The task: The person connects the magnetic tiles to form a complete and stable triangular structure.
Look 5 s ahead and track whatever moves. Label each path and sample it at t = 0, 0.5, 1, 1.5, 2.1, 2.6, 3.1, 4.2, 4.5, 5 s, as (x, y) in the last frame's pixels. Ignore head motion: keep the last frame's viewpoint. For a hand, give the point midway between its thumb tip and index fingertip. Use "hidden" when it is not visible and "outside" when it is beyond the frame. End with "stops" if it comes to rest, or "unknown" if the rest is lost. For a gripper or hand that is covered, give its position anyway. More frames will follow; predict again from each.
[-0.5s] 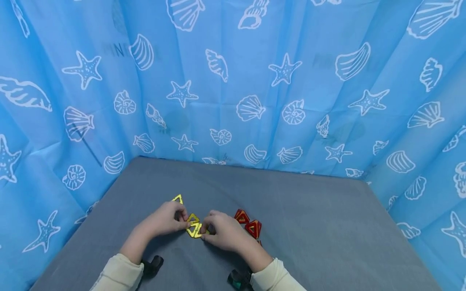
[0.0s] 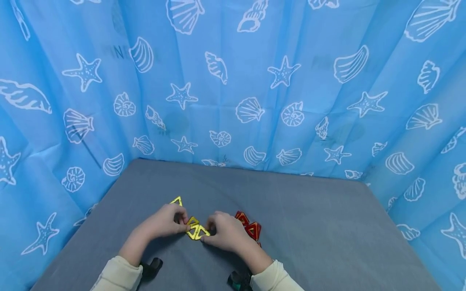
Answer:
yellow triangular magnetic tile: (177, 202) (177, 202) (177, 202) (177, 202) (177, 202) (177, 202) (177, 202) (178, 208) (182, 214) (185, 222)
left hand: (192, 227) (192, 227) (196, 232) (198, 233) (198, 233) (199, 233) (193, 222) (190, 213) (191, 216) (191, 220)

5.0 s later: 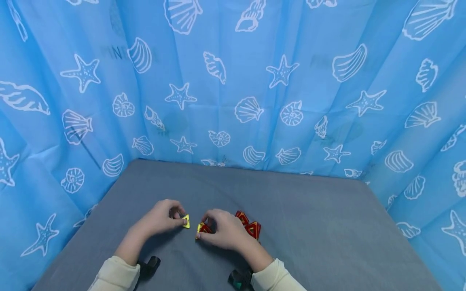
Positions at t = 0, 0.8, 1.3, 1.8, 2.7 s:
yellow triangular magnetic tile: (185, 221) (191, 225) (192, 227) (193, 226) (197, 225)
left hand: (191, 220) (195, 228) (195, 230) (196, 229) (205, 224)

